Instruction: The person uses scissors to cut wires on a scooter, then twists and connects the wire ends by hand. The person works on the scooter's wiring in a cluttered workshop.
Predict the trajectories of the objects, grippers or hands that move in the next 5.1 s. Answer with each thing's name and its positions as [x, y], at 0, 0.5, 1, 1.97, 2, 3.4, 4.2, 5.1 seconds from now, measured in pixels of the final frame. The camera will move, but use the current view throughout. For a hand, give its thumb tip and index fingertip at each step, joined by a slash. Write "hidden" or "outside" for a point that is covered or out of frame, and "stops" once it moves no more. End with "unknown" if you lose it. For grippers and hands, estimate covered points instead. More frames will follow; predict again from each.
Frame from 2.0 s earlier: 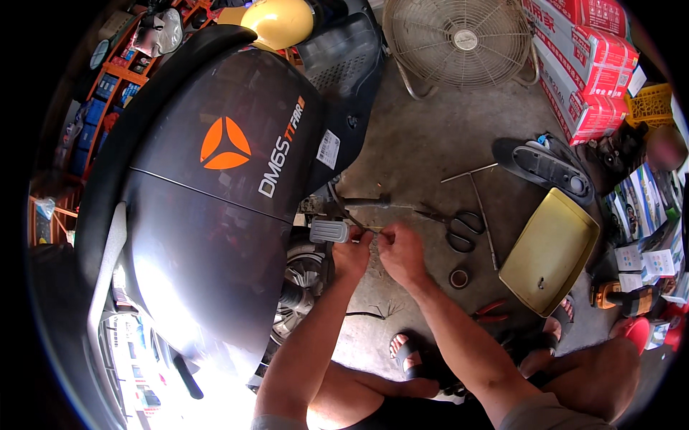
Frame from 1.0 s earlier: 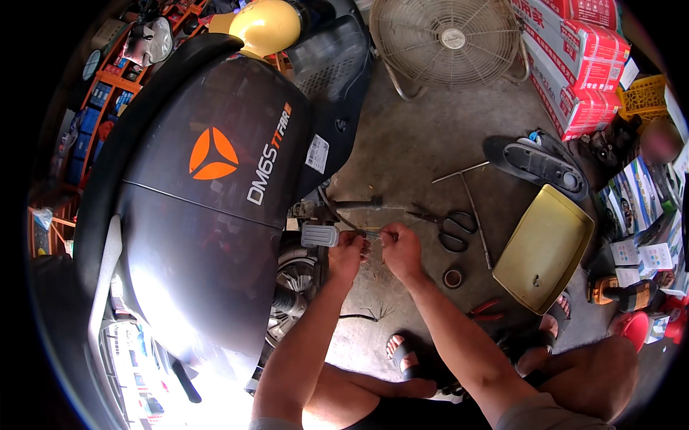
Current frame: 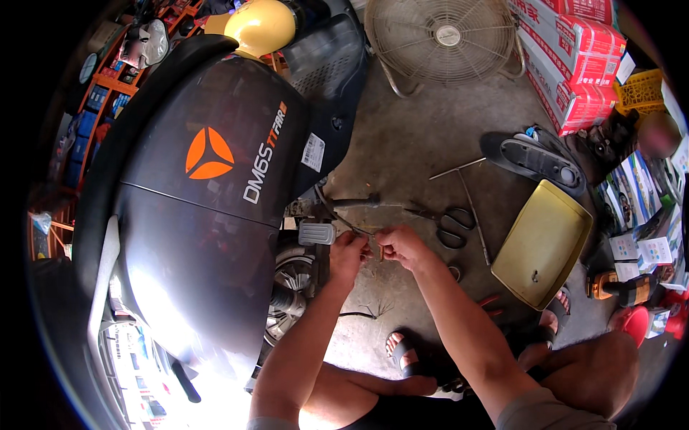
left hand: [364, 235]/[367, 238] [358, 244]/[360, 243] [356, 244]/[353, 243] [353, 244]/[350, 245] [354, 245]/[350, 245] [360, 245]/[359, 248] [358, 249]/[359, 249] [356, 254]/[352, 254]
right hand: [376, 242]/[380, 242] [367, 251]/[368, 250] [365, 254]/[366, 255] [366, 253]/[367, 251] [367, 252]/[368, 250] [367, 252]/[372, 252] [364, 256]/[365, 256] [364, 255]/[364, 254]

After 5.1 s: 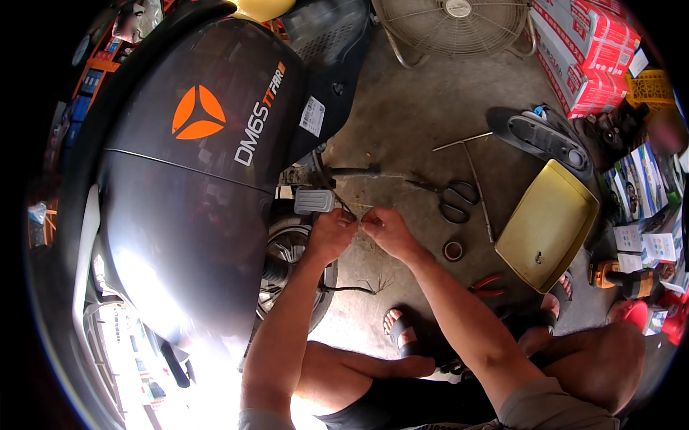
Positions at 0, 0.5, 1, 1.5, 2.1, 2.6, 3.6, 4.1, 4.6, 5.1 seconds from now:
black harness cable with colored wire ends: [338, 198] [338, 197] [338, 197] [340, 196] [339, 194] [340, 194] [339, 195] [335, 184] stops
black motor cable with frayed wire ends: [350, 287] [350, 287] [350, 287] [350, 287] [350, 287] [350, 288] [351, 272] stops
left hand: [355, 224]/[351, 225] [354, 223]/[350, 221] [352, 223]/[349, 222] [351, 224]/[349, 221] [352, 222]/[351, 219] [355, 221]/[353, 217] [355, 226]/[355, 222] [372, 245]/[370, 241] stops
right hand: [364, 226]/[364, 225] [364, 227]/[364, 225] [361, 226]/[363, 224] [360, 225]/[362, 224] [377, 236]/[373, 238] [375, 289]/[374, 279] [380, 235]/[381, 238] [382, 238]/[384, 240] [388, 249]/[386, 249] [381, 231]/[380, 229]

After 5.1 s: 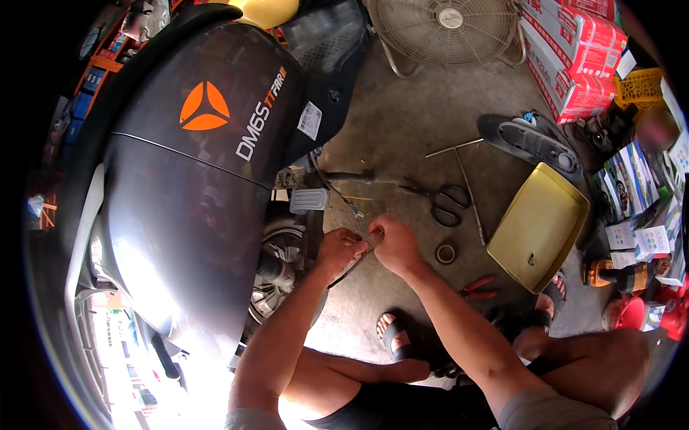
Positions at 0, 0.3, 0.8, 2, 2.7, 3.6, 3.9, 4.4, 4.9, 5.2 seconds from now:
left hand: [365, 243]/[360, 243] [358, 236]/[354, 238] [356, 219]/[357, 216] [343, 225]/[341, 222] stops
right hand: [373, 233]/[371, 231] [360, 246]/[365, 245] [363, 243]/[367, 241] [352, 232]/[355, 232] [349, 231]/[354, 232] [361, 212]/[362, 213] [366, 196]/[368, 195] [354, 219]/[349, 199] [355, 194]/[352, 192] [356, 211]/[350, 198]

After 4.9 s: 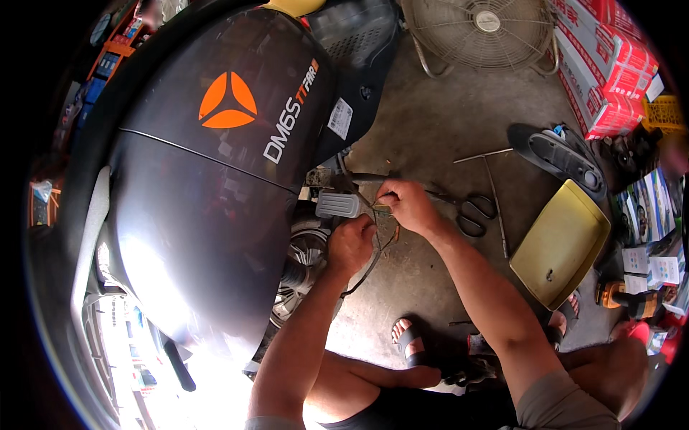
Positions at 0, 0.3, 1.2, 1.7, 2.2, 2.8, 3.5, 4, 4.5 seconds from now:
right hand: [385, 199]/[382, 197] [385, 217]/[380, 204] [397, 222]/[397, 221] [377, 228]/[376, 231] [375, 228]/[375, 234] [384, 235]/[385, 223] [379, 230]/[381, 230] [378, 228]/[382, 230] [385, 235]/[386, 224]

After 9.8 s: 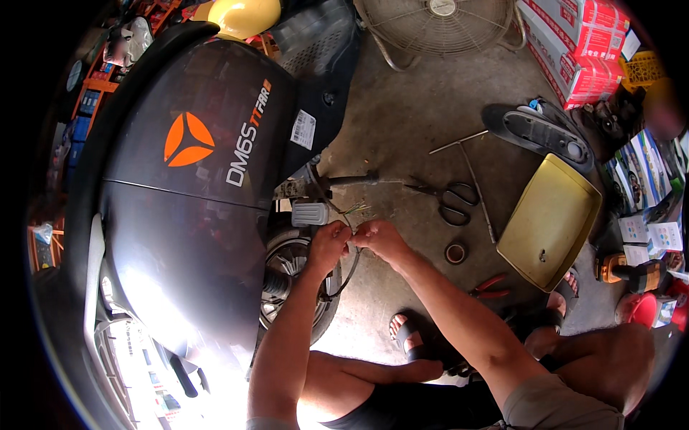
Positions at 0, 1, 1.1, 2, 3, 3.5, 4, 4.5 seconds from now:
right hand: [352, 241]/[357, 240] [356, 247]/[357, 254] [356, 248]/[356, 253] [356, 247]/[352, 244] stops

